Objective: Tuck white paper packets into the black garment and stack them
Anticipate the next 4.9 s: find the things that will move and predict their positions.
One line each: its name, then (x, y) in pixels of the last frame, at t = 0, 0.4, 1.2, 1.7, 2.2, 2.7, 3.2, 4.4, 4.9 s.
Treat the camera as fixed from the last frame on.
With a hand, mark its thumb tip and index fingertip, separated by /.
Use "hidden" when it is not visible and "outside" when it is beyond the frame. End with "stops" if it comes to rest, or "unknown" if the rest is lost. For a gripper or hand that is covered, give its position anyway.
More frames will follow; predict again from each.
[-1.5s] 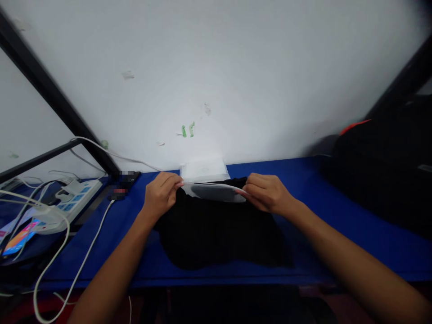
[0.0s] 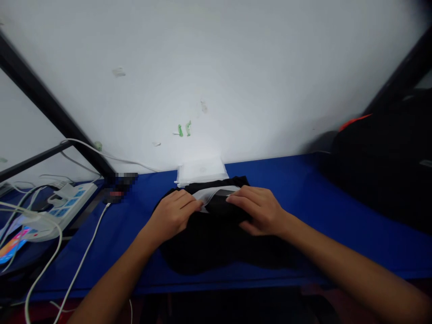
translucent white packet: (213, 195) (185, 184) (207, 173) stops
small black fabric piece: (221, 202) (219, 212) (210, 209) (209, 206) (209, 209) (214, 196) (207, 191) (217, 198) (218, 197)
black garment: (219, 236) (219, 236) (219, 236) (219, 236) (219, 236) (219, 236) (219, 226) stops
left hand: (196, 205)/(202, 205) (156, 173)/(157, 173) (189, 191)/(190, 187) (198, 197)/(195, 182) (201, 216)/(214, 200) (190, 217)/(205, 199) (170, 194)/(175, 178) (198, 222)/(202, 215) (202, 228)/(204, 214)
right hand: (237, 216)/(228, 204) (250, 243)/(228, 232) (230, 226)/(215, 219) (231, 216)/(213, 214) (233, 208)/(215, 205) (249, 195)/(232, 199) (255, 186)/(245, 189) (256, 201)/(239, 198) (242, 196)/(241, 194)

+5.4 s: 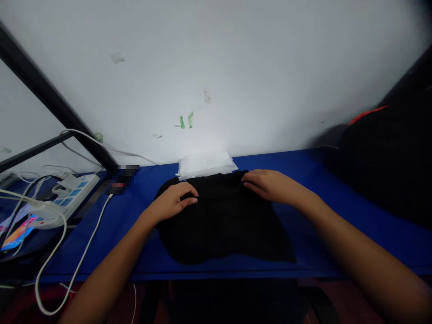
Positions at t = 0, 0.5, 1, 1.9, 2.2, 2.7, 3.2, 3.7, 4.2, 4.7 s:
small black fabric piece: (217, 187) (216, 182) (215, 185) (216, 187) (219, 200) (215, 206) stops
left hand: (197, 199)/(198, 198) (186, 180)/(186, 179) (203, 206)/(199, 196) (193, 191)/(192, 194) (195, 210)/(194, 207) (182, 217)/(190, 207) (205, 243)/(212, 197) (210, 237)/(211, 197) stops
right hand: (245, 184)/(244, 187) (247, 172)/(243, 167) (232, 203)/(233, 195) (240, 195)/(247, 194) (249, 210)/(249, 206) (247, 227)/(255, 226) (229, 217)/(220, 195) (232, 236)/(217, 196) (232, 234)/(218, 196) unknown

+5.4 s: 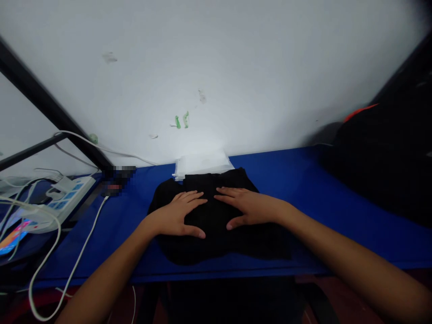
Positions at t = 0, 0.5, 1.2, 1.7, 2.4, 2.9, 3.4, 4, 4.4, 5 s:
small black fabric piece: (211, 202) (211, 202) (211, 198) (211, 196) (214, 185) stops
left hand: (204, 240)/(208, 201) (192, 232)/(204, 223) (191, 201)/(191, 202) (182, 208)/(185, 205) (191, 195)/(194, 181) (190, 190)/(190, 180) (189, 192)/(188, 179) (189, 190)/(189, 183) (185, 191)/(188, 185) (188, 193)/(185, 194)
right hand: (229, 231)/(215, 196) (229, 226)/(218, 196) (242, 223)/(220, 209) (249, 201)/(238, 200) (237, 185)/(229, 170) (236, 186)/(229, 169) (238, 181)/(234, 179) (234, 186)/(235, 185) (235, 186)/(235, 186) (248, 191)/(240, 191)

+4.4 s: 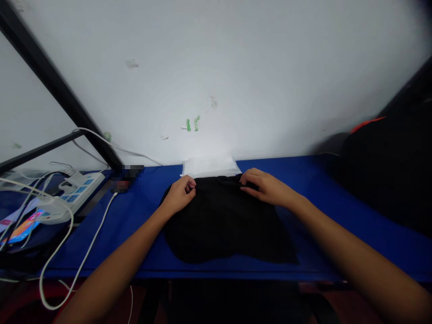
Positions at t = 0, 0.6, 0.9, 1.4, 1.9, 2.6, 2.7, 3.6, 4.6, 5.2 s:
small black fabric piece: (218, 184) (220, 187) (221, 196) (214, 194) (209, 192) (210, 196) (211, 196) (214, 191) (199, 183) (210, 189)
left hand: (193, 191)/(195, 185) (196, 193)/(193, 193) (201, 207)/(196, 207) (182, 195)/(173, 192) (177, 181)/(174, 179) (178, 210)/(174, 203) (179, 205)/(173, 201) (198, 192)/(202, 190) (180, 178)/(176, 171) (202, 194)/(195, 186)
right hand: (243, 188)/(243, 188) (256, 194)/(248, 194) (248, 203)/(249, 203) (246, 202)/(246, 203) (246, 202)/(246, 203) (246, 202)/(246, 202) (246, 202)/(246, 202) (240, 208)/(236, 206) (237, 214)/(227, 198) (237, 215)/(226, 200)

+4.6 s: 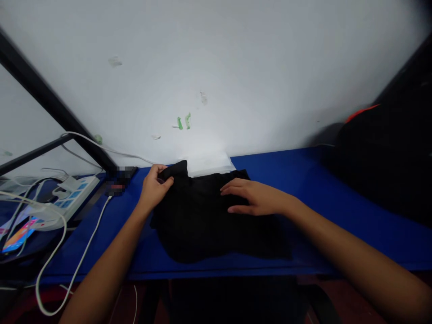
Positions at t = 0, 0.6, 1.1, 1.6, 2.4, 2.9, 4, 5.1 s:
translucent white packet: (208, 165) (208, 165) (208, 165) (208, 165) (208, 165) (206, 164) (210, 174) (217, 183)
small black fabric piece: (192, 183) (204, 187) (204, 187) (207, 187) (206, 185) (211, 189) (215, 195) hidden
left hand: (173, 178)/(169, 171) (196, 194)/(189, 185) (200, 202)/(192, 181) (202, 207)/(206, 186) (197, 191)/(203, 187) (200, 180)/(202, 177) (200, 201)/(217, 182) (217, 215)/(235, 189)
right hand: (230, 212)/(220, 197) (231, 213)/(220, 198) (230, 213)/(220, 200) (226, 209)/(215, 192) (221, 204)/(211, 182) (233, 212)/(217, 209) (228, 202)/(212, 195) unknown

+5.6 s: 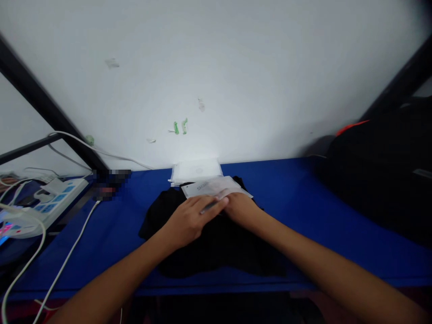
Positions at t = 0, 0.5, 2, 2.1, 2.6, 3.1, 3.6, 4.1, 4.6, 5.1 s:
translucent white packet: (216, 188) (221, 190) (242, 159) (245, 166) stops
left hand: (206, 212)/(226, 201) (201, 205)/(209, 205) (206, 212)/(210, 205) (209, 220)/(207, 217) (199, 284)/(201, 246) (195, 229)/(199, 223) (177, 198)/(177, 194) (189, 194)/(188, 191) (188, 210)/(190, 203) (169, 201)/(166, 191)

